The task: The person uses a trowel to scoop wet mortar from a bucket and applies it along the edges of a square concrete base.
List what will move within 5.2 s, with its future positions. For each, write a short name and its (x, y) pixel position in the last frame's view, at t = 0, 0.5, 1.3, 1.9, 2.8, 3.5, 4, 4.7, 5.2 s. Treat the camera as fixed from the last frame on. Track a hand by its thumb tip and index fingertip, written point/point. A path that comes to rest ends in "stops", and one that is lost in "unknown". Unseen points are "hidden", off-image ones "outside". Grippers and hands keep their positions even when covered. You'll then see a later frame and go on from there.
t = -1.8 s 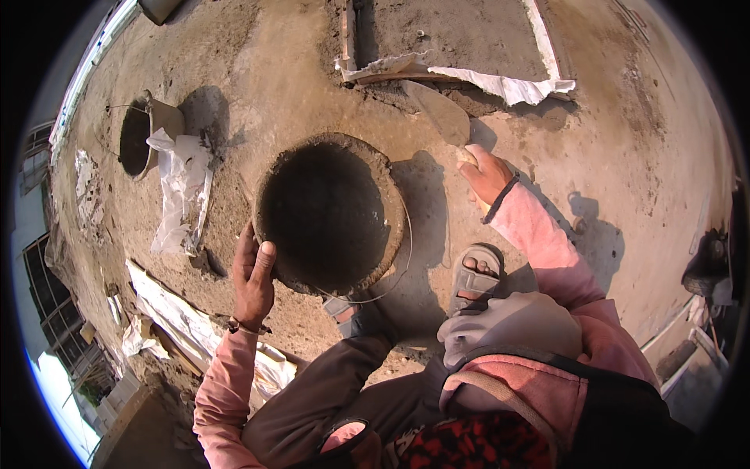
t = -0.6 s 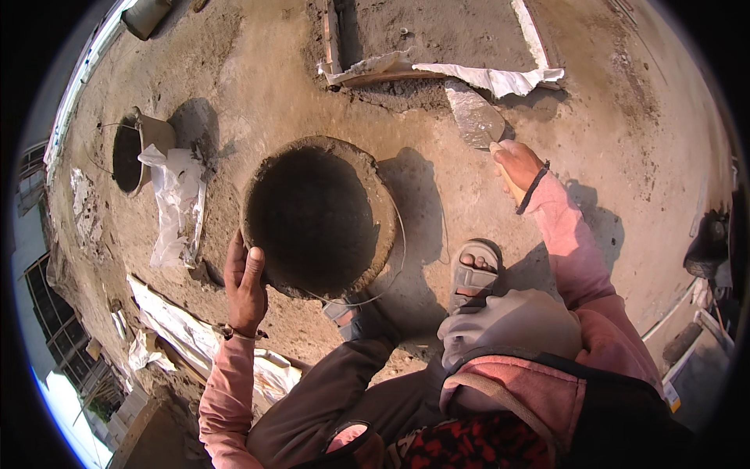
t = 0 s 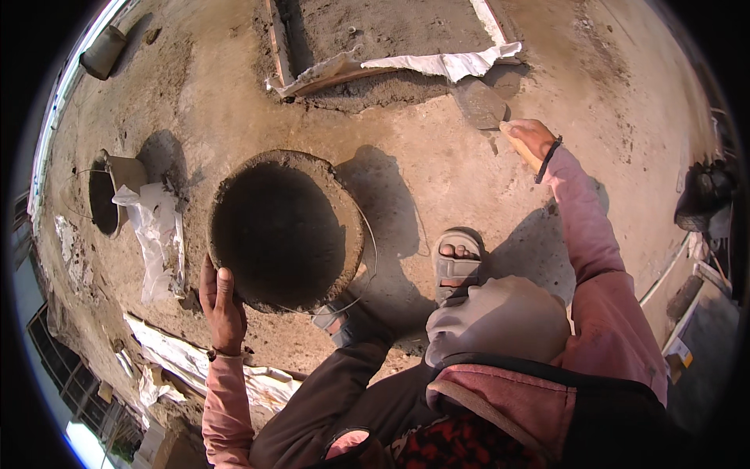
mortar-coated bucket with wire handle: (285, 231) (280, 237) (248, 264) (253, 248) (257, 244) (256, 244) (253, 250) (273, 250) (265, 251)
wooden-handled trowel: (492, 116) (532, 115) (326, 151) (491, 116) (473, 110) (329, 160) (409, 146) (320, 267) (362, 146)
left hand: (223, 271)/(217, 245) (217, 276)/(213, 255) (197, 308)/(197, 290) (193, 284)/(191, 265) (194, 278)/(193, 258) (195, 276)/(193, 258) (200, 279)/(199, 259) (231, 282)/(217, 260) (213, 286)/(205, 261)
right hand: (506, 127)/(504, 134) (540, 124)/(531, 131) (324, 160)/(322, 171) (508, 127)/(502, 129) (473, 118)/(469, 123) (329, 185)/(331, 185) (427, 165)/(433, 163) (364, 265)/(359, 252) (419, 177)/(396, 151)

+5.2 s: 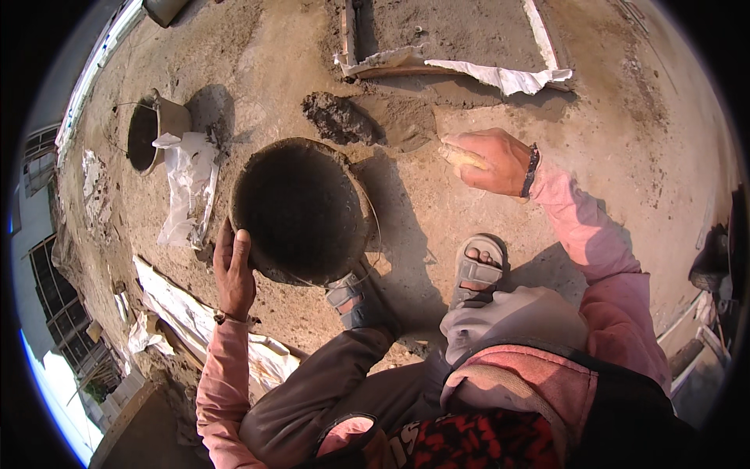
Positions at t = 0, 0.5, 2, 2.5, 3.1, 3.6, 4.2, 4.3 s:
wooden-handled trowel: (416, 131) (398, 136) (468, 132) (379, 135) (416, 131) (487, 130) (521, 133) (533, 135)
right hand: (463, 171)/(446, 143) (419, 162)/(427, 151) (470, 149)/(472, 158) (374, 151)/(376, 160) (422, 154)/(427, 155) (495, 145)/(495, 151) (535, 144)/(533, 146) (545, 146)/(543, 148)

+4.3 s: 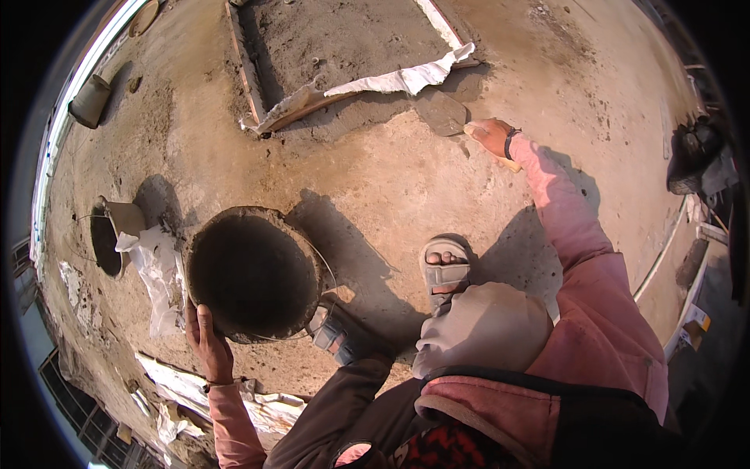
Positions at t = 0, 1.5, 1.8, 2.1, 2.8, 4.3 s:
mortar-coated bucket with wire handle: (254, 273) (331, 216) (347, 210) (349, 209) (362, 214) (292, 255)
wooden-handled trowel: (455, 122) (504, 119) (417, 191) (376, 217) (399, 223) (370, 167)
left hand: (201, 307)/(199, 291) (269, 233)/(265, 201) (299, 207)/(294, 178) (303, 217)/(294, 188) (350, 227)/(337, 191) (232, 275)/(228, 249)
right hand: (469, 129)/(470, 131) (517, 139)/(516, 136) (462, 230)/(453, 203) (424, 249)/(405, 222) (433, 252)/(427, 233) (394, 197)/(400, 183)

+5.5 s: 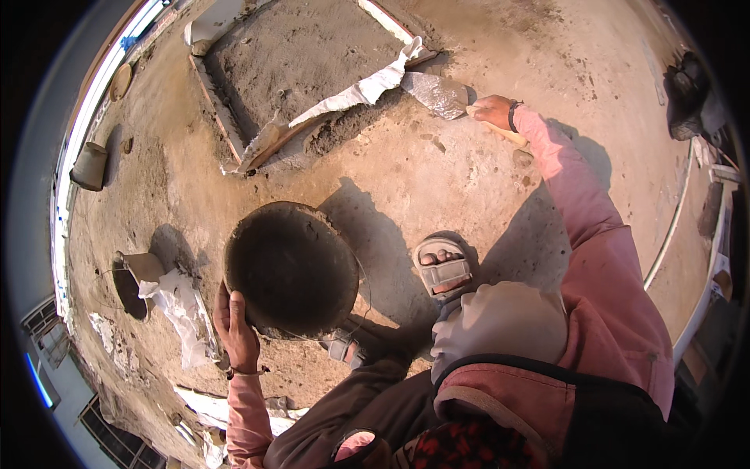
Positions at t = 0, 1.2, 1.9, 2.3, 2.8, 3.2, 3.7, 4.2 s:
wooden-handled trowel: (454, 103) (497, 91) (447, 103) (353, 170) (370, 157) (364, 150) (356, 150) (457, 94)
left hand: (234, 293)/(231, 274) (232, 288)/(229, 269) (231, 283)/(229, 267) (230, 284)/(229, 266) (229, 279)/(228, 260) (230, 280)/(230, 261) (232, 277)/(231, 258) (225, 281)/(227, 264)
right hand: (474, 117)/(470, 114) (503, 99)/(502, 106) (445, 112)/(445, 125) (357, 187)/(363, 193) (383, 171)/(393, 171) (381, 164)/(389, 161) (382, 166)/(385, 157) (478, 97)/(481, 97)

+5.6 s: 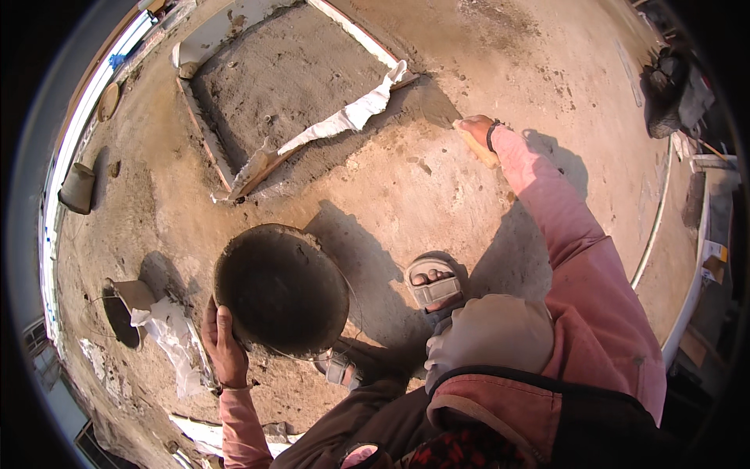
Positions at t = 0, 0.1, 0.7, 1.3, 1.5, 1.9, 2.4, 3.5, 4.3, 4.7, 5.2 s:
mortar-coated bucket with wire handle: (281, 292) (281, 292) (283, 291) (264, 322) (253, 334) (255, 331) (253, 335) (255, 331) (255, 327) (247, 365) (266, 401)
wooden-handled trowel: (446, 116) (448, 125) (450, 123) (307, 216) (300, 219) (361, 172) (319, 208) (314, 207) (411, 150) (289, 230) (335, 195)
right hand: (459, 119)/(457, 125) (460, 131)/(458, 142) (465, 135)/(468, 135) (308, 240)/(311, 240) (305, 259)/(308, 251) (373, 181)/(379, 172) (322, 224)/(330, 222) (334, 225)/(339, 213) (415, 159)/(415, 166) (286, 240)/(288, 246) (346, 204)/(356, 197)

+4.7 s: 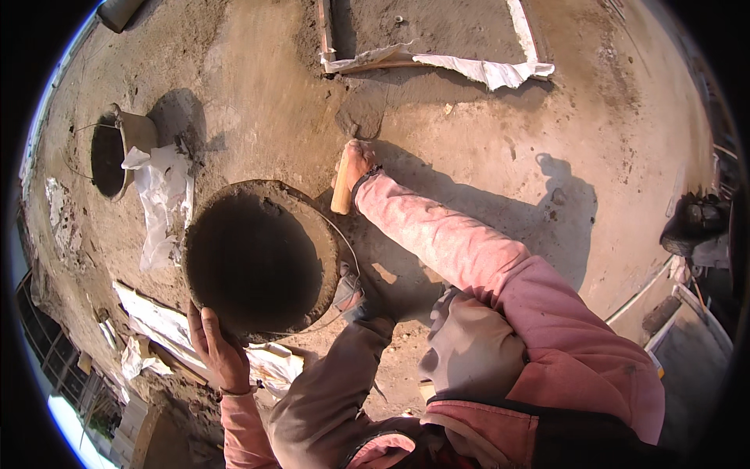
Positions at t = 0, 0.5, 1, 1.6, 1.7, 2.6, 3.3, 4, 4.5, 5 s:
mortar-coated bucket with wire handle: (260, 259) (274, 310) (348, 271) (391, 260) (422, 259) hidden hidden hidden hidden hidden
wooden-handled trowel: (357, 130) (416, 122) (471, 133) (540, 145) (571, 170) hidden hidden hidden hidden hidden
left hand: (204, 311)/(197, 291) (221, 355)/(217, 333) (296, 326)/(282, 309) (353, 307)/(315, 285) (385, 306)/(341, 280) unknown
right hand: (351, 139)/(345, 145) (426, 136)/(432, 134) (495, 154)/(498, 146) (538, 162)/(541, 165) (567, 182)/(571, 186) unknown

